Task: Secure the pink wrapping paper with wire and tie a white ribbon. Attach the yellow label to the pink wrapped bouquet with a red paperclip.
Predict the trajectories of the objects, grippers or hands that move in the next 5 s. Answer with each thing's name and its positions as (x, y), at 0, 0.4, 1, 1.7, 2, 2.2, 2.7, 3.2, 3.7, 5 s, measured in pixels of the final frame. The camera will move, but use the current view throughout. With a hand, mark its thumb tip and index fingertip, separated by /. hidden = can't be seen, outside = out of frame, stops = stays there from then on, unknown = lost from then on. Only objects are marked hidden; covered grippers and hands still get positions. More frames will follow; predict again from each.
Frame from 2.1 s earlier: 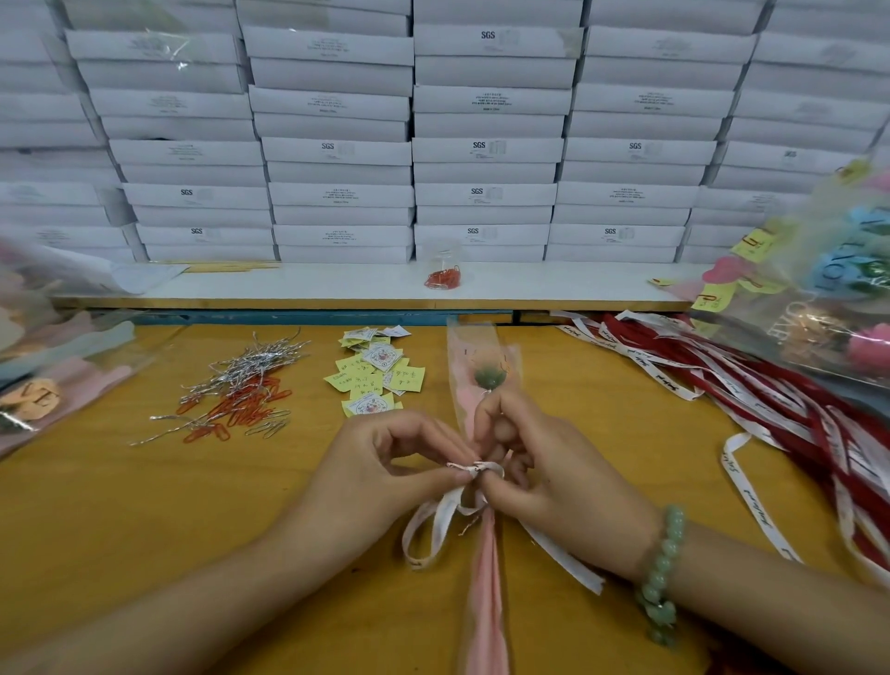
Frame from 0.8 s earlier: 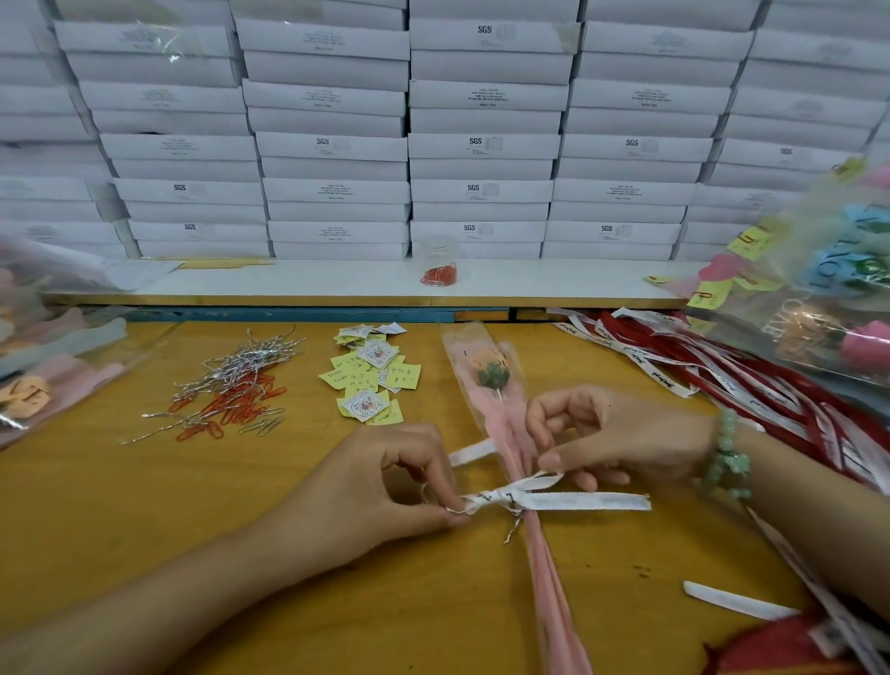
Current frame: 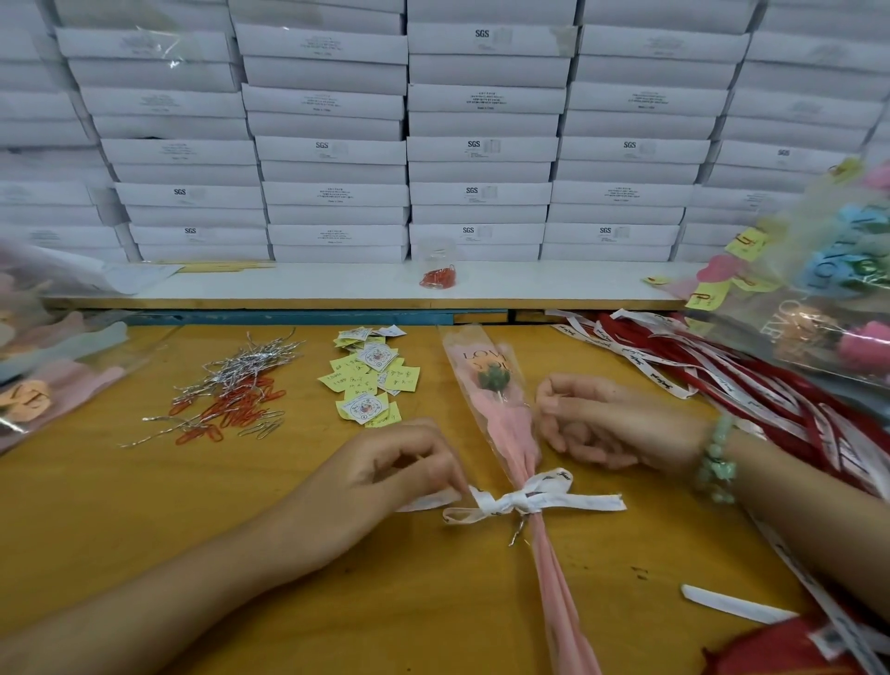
pink wrapped flower bouquet: (516, 448) (513, 446) (493, 490) (478, 517) (478, 515) (478, 515) (478, 515) (478, 515) (477, 516) (497, 603)
white printed ribbon: (526, 500) (463, 616) (463, 616) (463, 616) (463, 616) (463, 616) (463, 616) (463, 616) (463, 616) hidden
yellow paper label: (364, 408) (364, 408) (364, 408) (375, 408) hidden hidden hidden hidden hidden (405, 402)
left hand: (461, 460)/(470, 492) (459, 462)/(497, 455) (437, 434)/(465, 447) (375, 417)/(387, 385) (339, 408)/(379, 380) (340, 416)/(378, 386) (301, 420)/(328, 417) (349, 439)/(316, 441) (287, 444)/(324, 420) (399, 415)/(394, 383)
right hand: (533, 402)/(539, 418) (527, 403)/(488, 393) (523, 442)/(475, 448) (525, 411)/(491, 425) (515, 426)/(485, 438) (511, 427)/(482, 442) (507, 431)/(481, 444) (508, 429)/(485, 440) (495, 441)/(456, 400) (513, 410)/(479, 419)

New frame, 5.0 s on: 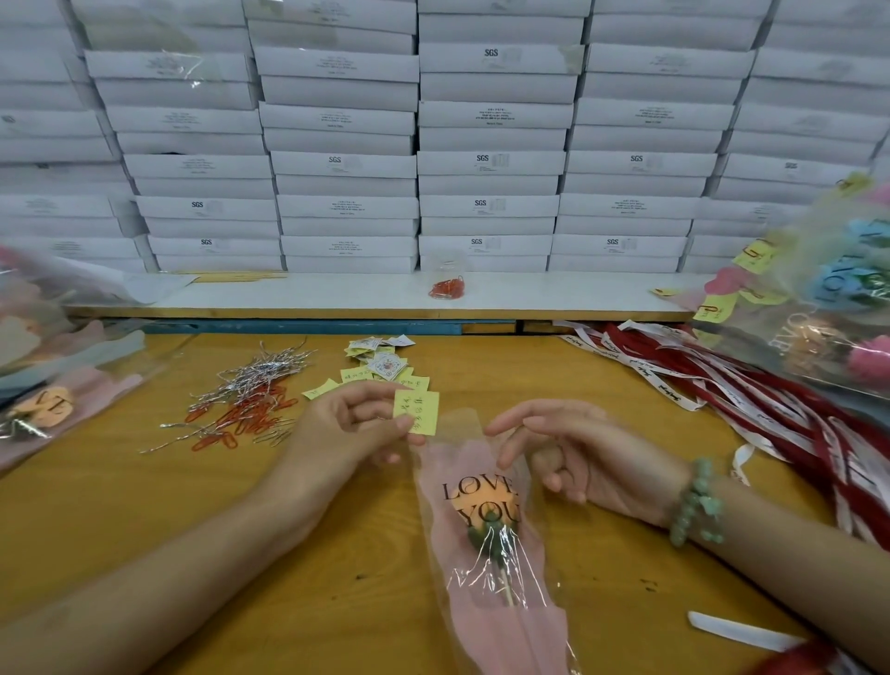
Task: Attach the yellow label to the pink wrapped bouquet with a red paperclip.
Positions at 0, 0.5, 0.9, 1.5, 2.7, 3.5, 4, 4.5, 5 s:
pink wrapped flower bouquet: (506, 612) (508, 610) (512, 607) (500, 605) (444, 604) (435, 619) stops
yellow paper label: (416, 412) (428, 423) (422, 427) (456, 409) (447, 423) (428, 437) (424, 437) (413, 427) (420, 434)
left hand: (410, 424)/(405, 393) (420, 428)/(412, 411) (412, 419)/(405, 401) (441, 475)/(431, 403) (407, 433)/(416, 395) (404, 421)/(408, 421) (407, 387)/(431, 413) (407, 414)/(413, 420) (415, 412)/(417, 415)
right hand: (521, 421)/(488, 430) (496, 370)/(486, 397) (411, 406)/(415, 389) (453, 382)/(453, 398) (439, 397)/(442, 404) (418, 410)/(422, 416) (414, 409)/(422, 421) (418, 421)/(418, 409) (422, 407)/(416, 410)

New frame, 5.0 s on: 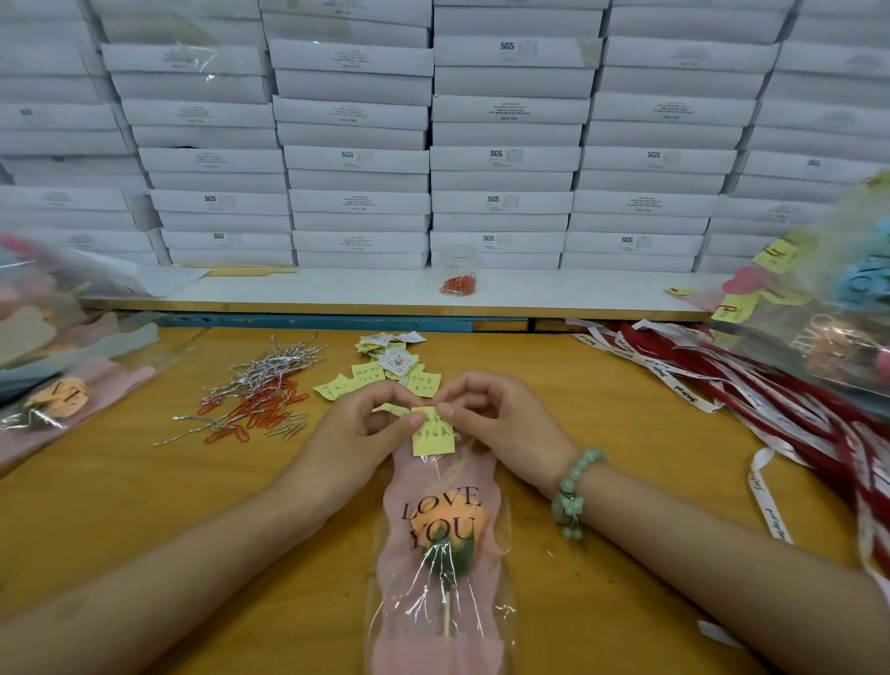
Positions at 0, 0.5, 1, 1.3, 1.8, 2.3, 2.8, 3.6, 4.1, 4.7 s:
red paperclip: hidden hidden hidden hidden hidden (341, 341) (431, 427) (443, 410) (451, 400) (434, 389)
left hand: (428, 409)/(430, 412) (351, 340)/(367, 326) (312, 401)/(325, 393) (297, 387)/(314, 392) (282, 358)/(300, 344) (332, 336)/(334, 328) (431, 429)/(430, 423) (426, 430)/(432, 408) (421, 429)/(432, 402) (419, 422)/(425, 414)
right hand: (435, 404)/(429, 407) (434, 415)/(429, 406) (433, 418)/(427, 410) (431, 419)/(426, 409) (432, 420)/(425, 410) (432, 420)/(434, 409) (431, 425)/(425, 418) (443, 401)/(440, 403) (450, 391)/(442, 386) (445, 394)/(442, 383)

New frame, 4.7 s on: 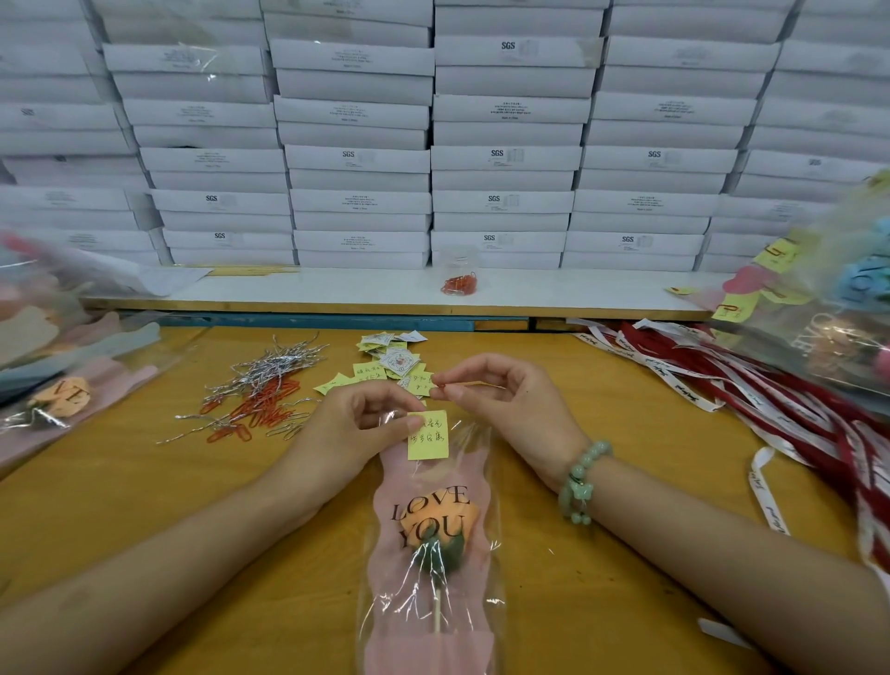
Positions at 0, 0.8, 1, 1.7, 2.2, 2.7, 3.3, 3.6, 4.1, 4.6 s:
pink wrapped flower bouquet: (434, 617) (435, 618) (434, 618) (428, 616) (429, 615) (427, 614) (443, 601) (436, 598) (438, 597) (458, 569)
yellow paper label: (428, 434) (430, 440) (429, 439) (422, 437) (421, 432) (420, 432) (438, 407) (433, 413) (434, 408) (455, 385)
red paperclip: (435, 388) (444, 393) (436, 404) (426, 415) (424, 418) (424, 421) (441, 399) (435, 404) (437, 399) (461, 377)
left hand: (421, 421)/(427, 413) (427, 422)/(431, 413) (426, 420)/(429, 411) (423, 417)/(421, 409) (420, 411)/(419, 402) (421, 413)/(422, 409) (433, 418)/(427, 374) (425, 425)/(430, 384) (427, 421)/(429, 383) (449, 445)/(469, 436)
right hand: (446, 393)/(444, 382) (451, 389)/(446, 382) (440, 396)/(436, 385) (430, 407)/(425, 400) (428, 410)/(423, 403) (429, 410)/(427, 407) (447, 389)/(443, 386) (446, 395)/(438, 392) (442, 405)/(435, 383) (464, 384)/(460, 365)

